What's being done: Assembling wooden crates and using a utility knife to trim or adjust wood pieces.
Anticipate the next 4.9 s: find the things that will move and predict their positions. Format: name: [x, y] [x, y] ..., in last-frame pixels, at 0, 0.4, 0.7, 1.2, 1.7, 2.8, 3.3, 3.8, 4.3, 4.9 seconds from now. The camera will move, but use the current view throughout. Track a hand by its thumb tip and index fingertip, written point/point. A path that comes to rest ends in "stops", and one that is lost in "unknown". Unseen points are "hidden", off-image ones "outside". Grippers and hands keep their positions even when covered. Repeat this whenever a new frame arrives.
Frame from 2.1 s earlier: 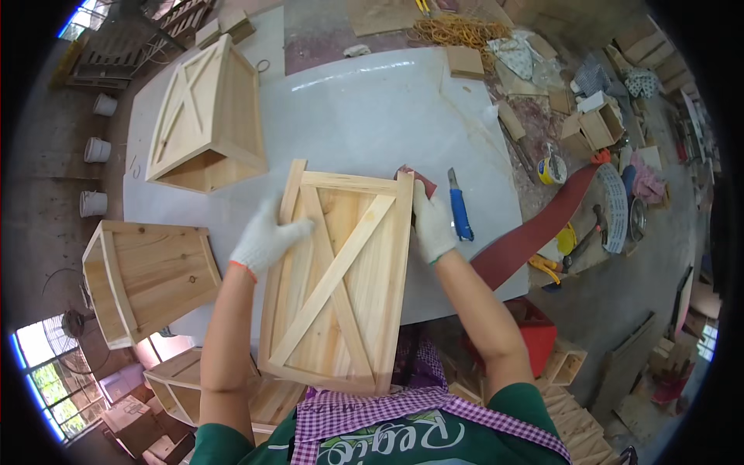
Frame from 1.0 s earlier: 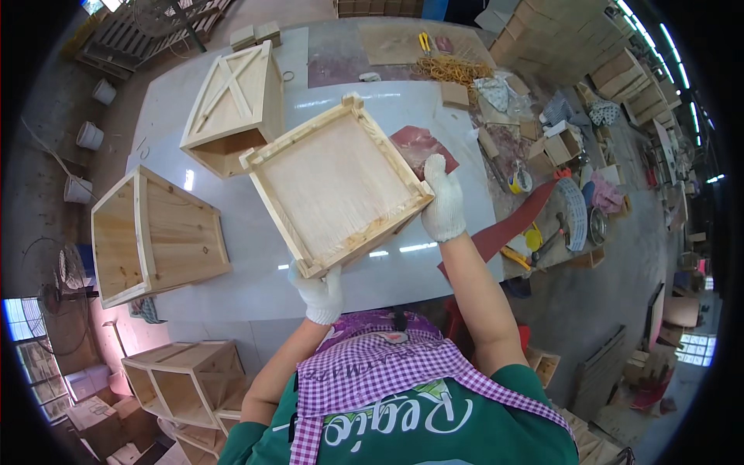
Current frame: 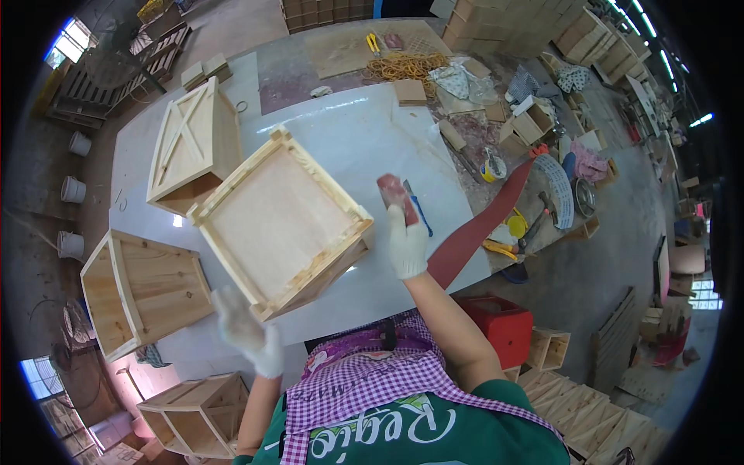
small sandpaper piece with printed backing: [396, 198] [394, 252] [394, 252] [394, 252] [394, 252] [394, 252] [394, 252] hidden hidden hidden
small wood chip: hidden hidden hidden hidden [398, 198] [349, 240] [359, 229] stops
left hand: [271, 323]/[226, 308] [250, 308]/[213, 276] [257, 307]/[238, 277] [257, 306]/[242, 282] [315, 278]/[307, 243] [344, 258]/[339, 248] [351, 242]/[344, 235] [348, 238]/[339, 230] [350, 239]/[345, 228] [354, 243]/[347, 229]
right hand: [389, 206]/[391, 195] [388, 199]/[388, 179] [395, 120]/[401, 116] [376, 123]/[371, 121] [405, 193]/[393, 185] [384, 249]/[378, 224] [390, 233]/[386, 215] [368, 229]/[367, 213] [363, 227]/[367, 215] [370, 225]/[366, 216]

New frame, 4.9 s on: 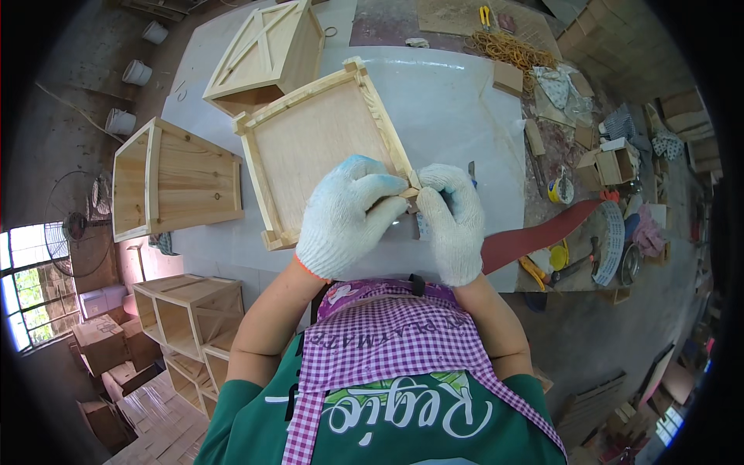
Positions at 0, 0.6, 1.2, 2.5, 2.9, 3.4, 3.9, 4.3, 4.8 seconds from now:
small wood chip: [409, 193] [407, 193] [401, 194] [397, 195] [400, 194] [400, 195] [402, 197] [411, 192] [394, 173]
left hand: [397, 205]/[396, 188] [399, 203]/[393, 193] [395, 204]/[385, 195] [387, 205]/[381, 191] [393, 207]/[383, 194] [398, 204]/[392, 192] [391, 210]/[389, 188] [400, 203]/[401, 189] [391, 188]/[386, 171]
right hand: [421, 194]/[420, 182] [417, 194]/[417, 179] [419, 189]/[416, 177] [421, 185]/[412, 175] [423, 198]/[421, 180] [408, 193]/[412, 173] [412, 193]/[417, 172] stops

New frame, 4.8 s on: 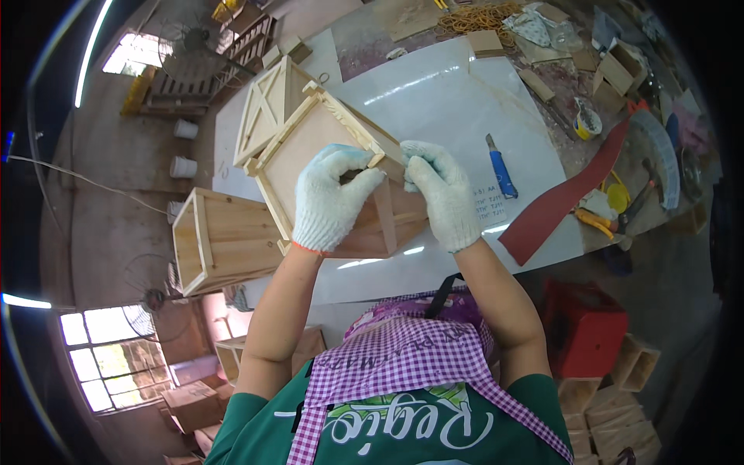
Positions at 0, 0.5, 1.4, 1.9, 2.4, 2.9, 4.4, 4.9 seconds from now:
wooden crate with cross braces: [343, 180] [343, 180] [343, 180] [338, 178] [340, 235] [339, 239] [343, 210] [337, 208]
small white glue bottle: [506, 77] [506, 77] [506, 77] [506, 77] [506, 77] [506, 77] [522, 171] [483, 190]
left hand: [377, 175]/[370, 162] [373, 166]/[364, 157] [369, 175]/[369, 154] [372, 175]/[366, 171] [328, 170]/[326, 177] [314, 188]/[313, 200] [330, 149]/[329, 118] [347, 133]/[355, 105]
right hand: [413, 163]/[404, 150] [381, 157]/[388, 150] [384, 157]/[391, 149] [395, 178]/[394, 155] [355, 166]/[341, 151] [491, 107]/[510, 95] [513, 173]/[518, 168] [478, 197]/[479, 184]

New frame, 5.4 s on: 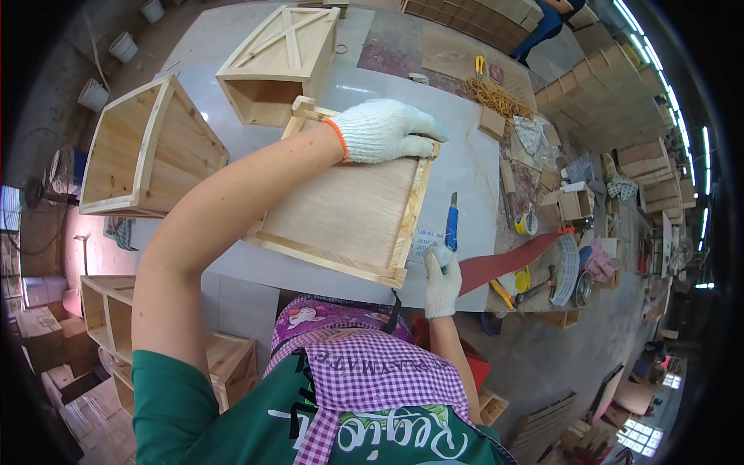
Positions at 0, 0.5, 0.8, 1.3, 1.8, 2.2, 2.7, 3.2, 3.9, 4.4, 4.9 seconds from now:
small wood chip: hidden hidden hidden hidden [350, 208] [351, 210] [354, 210] [355, 209] [409, 175] [408, 171] [410, 167]
small white glue bottle: [441, 252] [437, 248] [448, 225] [465, 192] [457, 170] [453, 164] [450, 169] [451, 168] [455, 166] [439, 172] [439, 172]
left hand: [431, 148]/[437, 140] [429, 125]/[416, 112] [430, 165]/[392, 160] [421, 158]/[396, 161] [355, 215]/[346, 214] [352, 218]/[345, 218] [353, 219]/[347, 216] [354, 219]/[348, 214] [405, 190]/[393, 182] [409, 186]/[394, 180] [412, 183]/[396, 175]
right hand: [430, 257]/[433, 248] [428, 252]/[431, 244] [444, 227]/[450, 212] [461, 199]/[468, 171] [461, 181]/[464, 147] [462, 174]/[462, 142] [467, 181]/[462, 149] [461, 179]/[461, 149] [454, 166]/[456, 161] [438, 171]/[445, 168] [441, 173]/[446, 169]

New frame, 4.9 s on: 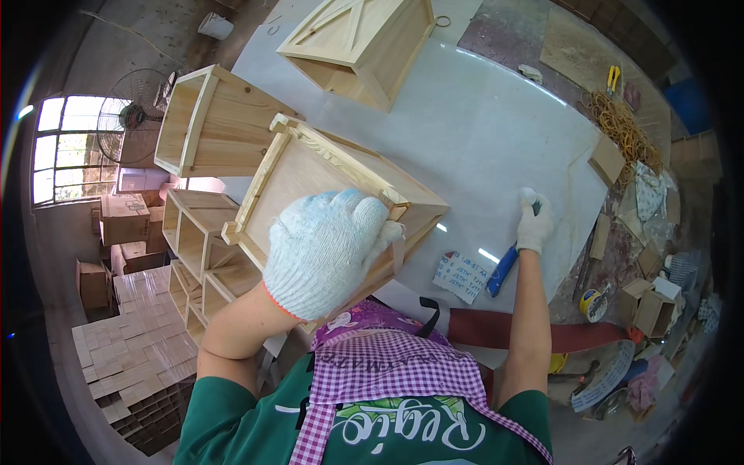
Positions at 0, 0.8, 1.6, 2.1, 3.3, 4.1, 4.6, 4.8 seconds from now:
small wood chip: [396, 213] [400, 209] [398, 210] [397, 214] [394, 211] [404, 201] [430, 182] [433, 192]
left hand: [391, 234]/[371, 219] [401, 226]/[369, 216] [403, 227]/[369, 225] [394, 236]/[375, 220] [378, 231]/[377, 214] [376, 182]/[395, 164] [396, 178]/[415, 160] [412, 183]/[424, 160]
right hand: [526, 200]/[535, 197] [526, 200]/[534, 197] [516, 223]/[548, 199] [406, 203]/[439, 143] [405, 206]/[412, 163] [412, 191]/[415, 154] [447, 177]/[439, 146] [442, 177]/[436, 143]

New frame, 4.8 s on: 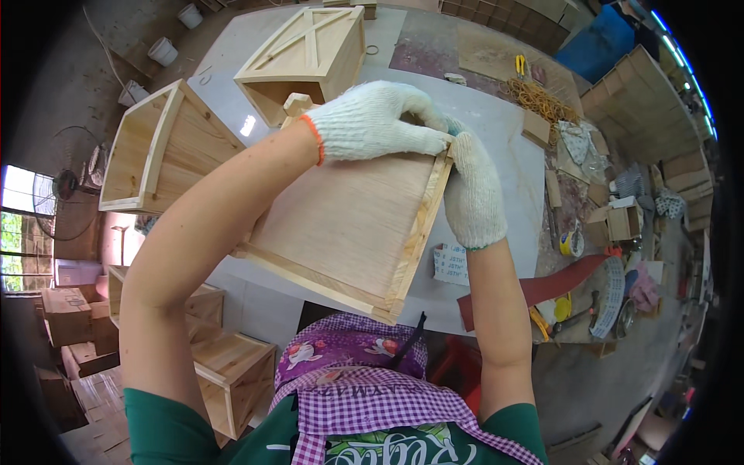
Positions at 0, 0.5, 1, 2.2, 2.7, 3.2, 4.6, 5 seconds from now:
wooden crate with cross braces: [346, 212] [346, 214] [350, 212] [348, 215] [350, 212] [350, 214] [360, 217] [373, 218]
left hand: [437, 141]/[432, 128] [451, 148]/[432, 136] [447, 150]/[426, 139] [433, 145]/[414, 138] [432, 145]/[413, 140] [428, 144]/[408, 136] [418, 164]/[412, 150] [415, 172]/[414, 150]
right hand: [457, 134]/[434, 117] [465, 131]/[435, 111] [468, 136]/[441, 113] [462, 134]/[435, 112] [462, 136]/[431, 116] [445, 140]/[427, 119] [425, 144]/[418, 127] [436, 159]/[420, 143]

